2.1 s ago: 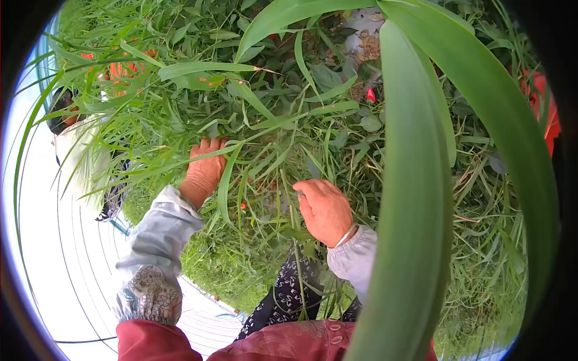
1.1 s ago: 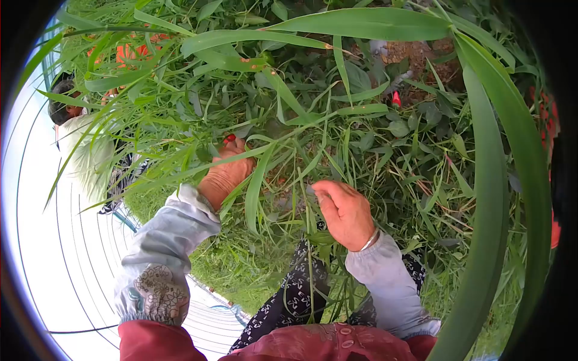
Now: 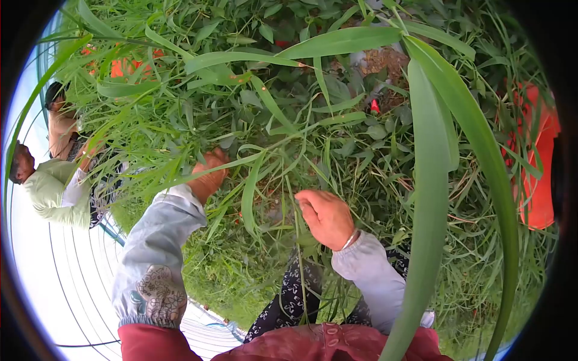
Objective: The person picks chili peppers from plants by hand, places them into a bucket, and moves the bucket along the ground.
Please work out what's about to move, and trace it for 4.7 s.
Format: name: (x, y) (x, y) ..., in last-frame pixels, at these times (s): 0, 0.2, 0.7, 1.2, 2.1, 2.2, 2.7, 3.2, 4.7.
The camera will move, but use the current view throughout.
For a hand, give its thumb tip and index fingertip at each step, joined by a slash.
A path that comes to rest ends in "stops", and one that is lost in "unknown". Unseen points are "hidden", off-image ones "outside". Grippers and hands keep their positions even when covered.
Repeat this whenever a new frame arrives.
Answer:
small red chili pepper: hidden hidden (220, 189) (204, 257) (225, 222) (225, 215) (233, 188) hidden hidden
left hand: (219, 165)/(221, 159) (221, 169)/(227, 158) (223, 195)/(227, 175) (233, 253)/(221, 239) (230, 239)/(243, 211) (240, 245)/(256, 231) (227, 277)/(229, 275) (229, 242)/(226, 234) (251, 177)/(247, 168)
right hand: (307, 206)/(304, 195) (308, 207)/(305, 198) (325, 224)/(319, 211) (232, 242)/(227, 223) (236, 201)/(240, 194) (229, 194)/(233, 186) (237, 171)/(241, 167) (208, 160)/(211, 142) (284, 196)/(270, 192)

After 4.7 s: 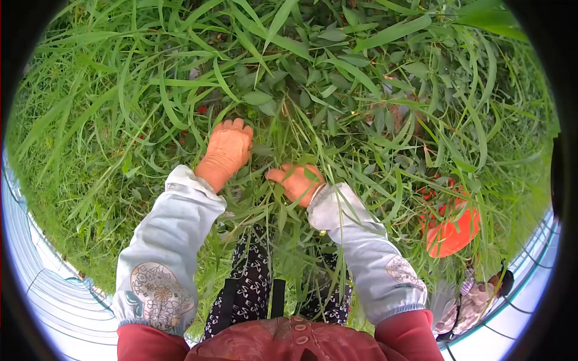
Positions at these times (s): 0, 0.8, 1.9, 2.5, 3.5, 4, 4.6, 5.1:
left hand: (246, 146)/(246, 132) (275, 130)/(275, 127) (243, 118)/(247, 108) (248, 137)/(238, 130) (237, 117)/(226, 106) (245, 106)/(231, 87) (457, 261)/(459, 247) (465, 272)/(471, 261)
right hand: (287, 186)/(269, 175) (277, 182)/(270, 173) (276, 186)/(266, 175) (277, 190)/(268, 177) (269, 182)/(258, 167) (311, 185)/(317, 156) (454, 257)/(453, 244) (456, 265)/(453, 250)

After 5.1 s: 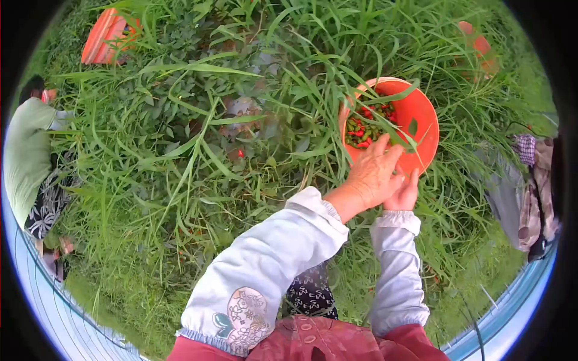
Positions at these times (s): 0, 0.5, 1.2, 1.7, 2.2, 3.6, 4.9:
left hand: (400, 175)/(397, 151) (179, 162)/(173, 150) (170, 227)/(170, 225) (175, 228)/(174, 221) (176, 229)/(172, 219) (176, 228)/(171, 218) (195, 241)/(193, 233)
right hand: (417, 169)/(394, 157) (296, 185)/(287, 177) (179, 170)/(179, 166) (174, 165)/(178, 161) (178, 165)/(180, 163) (197, 213)/(196, 207) (153, 186)/(161, 181)

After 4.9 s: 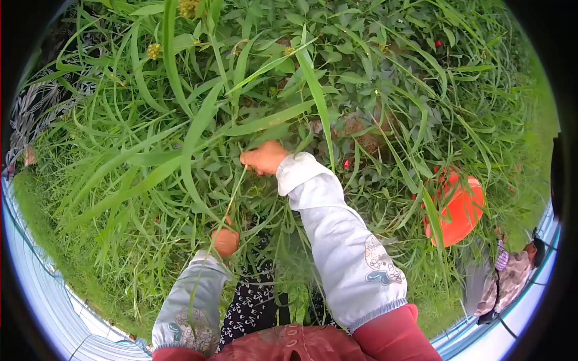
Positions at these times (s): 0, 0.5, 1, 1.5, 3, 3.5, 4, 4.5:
left hand: (235, 236)/(232, 223) (234, 255)/(231, 250) (212, 206)/(215, 192) (206, 209)/(206, 195) (224, 252)/(231, 238) (291, 167)/(290, 160) (268, 159)/(260, 153) (261, 197)/(266, 187)
right hand: (244, 164)/(249, 158) (226, 226)/(211, 208) (234, 232)/(220, 220) (228, 230)/(223, 214) (233, 241)/(232, 241) (236, 239)/(235, 240) (238, 247)/(228, 236) (288, 192)/(282, 175)

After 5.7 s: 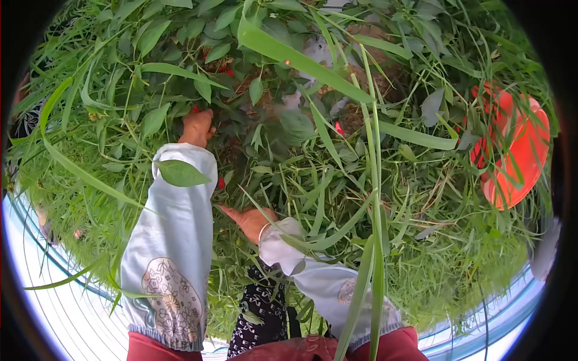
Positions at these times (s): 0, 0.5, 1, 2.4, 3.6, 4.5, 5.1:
handful of red chili peppers: (195, 110) (200, 145) hidden hidden hidden hidden (170, 172)
handful of red and green chili peppers: hidden hidden (273, 147) (233, 79) hidden (209, 110) (231, 157)
left hand: (211, 111)/(210, 114) (216, 155)/(220, 144) (211, 190)/(217, 179) (232, 212)/(235, 205) (193, 125)/(193, 112) (192, 107)/(196, 88) (185, 145)/(188, 149)
right hand: (236, 221)/(225, 206) (248, 222)/(231, 200) (264, 130)/(258, 125) (222, 70)/(228, 69) (252, 59)/(249, 62) (207, 91)/(208, 89) (219, 138)/(224, 144)

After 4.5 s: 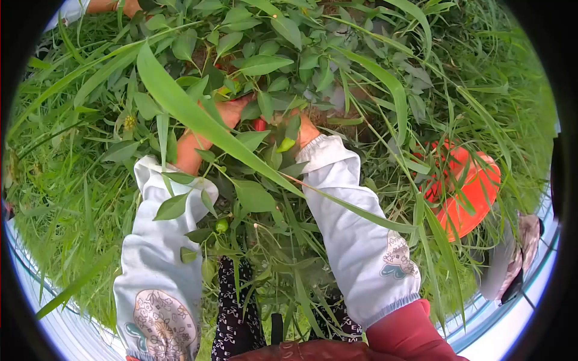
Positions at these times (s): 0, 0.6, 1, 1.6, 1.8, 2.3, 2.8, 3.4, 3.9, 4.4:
handful of red chili peppers: hidden (215, 182) (229, 189) (251, 233) (258, 212) (274, 220) (305, 264) (214, 236) (462, 259) (491, 221)
handful of red and green chili peppers: (260, 125) (281, 178) (332, 155) (313, 198) (301, 211) (329, 227) (351, 240) (339, 244) (449, 255) hidden
left hand: (241, 115)/(254, 96) (245, 157)/(237, 160) (234, 163)/(248, 164) (263, 204)/(266, 215) (278, 202)/(273, 217) (296, 225)/(282, 225) (326, 280)/(319, 276) (252, 229)/(242, 234) (481, 249)/(474, 242) (487, 237)/(488, 213)
right hand: (268, 105)/(261, 102) (277, 157)/(274, 164) (338, 139)/(326, 129) (320, 178)/(308, 177) (288, 215)/(281, 184) (295, 231)/(294, 223) (356, 226)/(340, 212) (349, 224)/(333, 228) (466, 250)/(462, 235) (474, 243)/(471, 232)

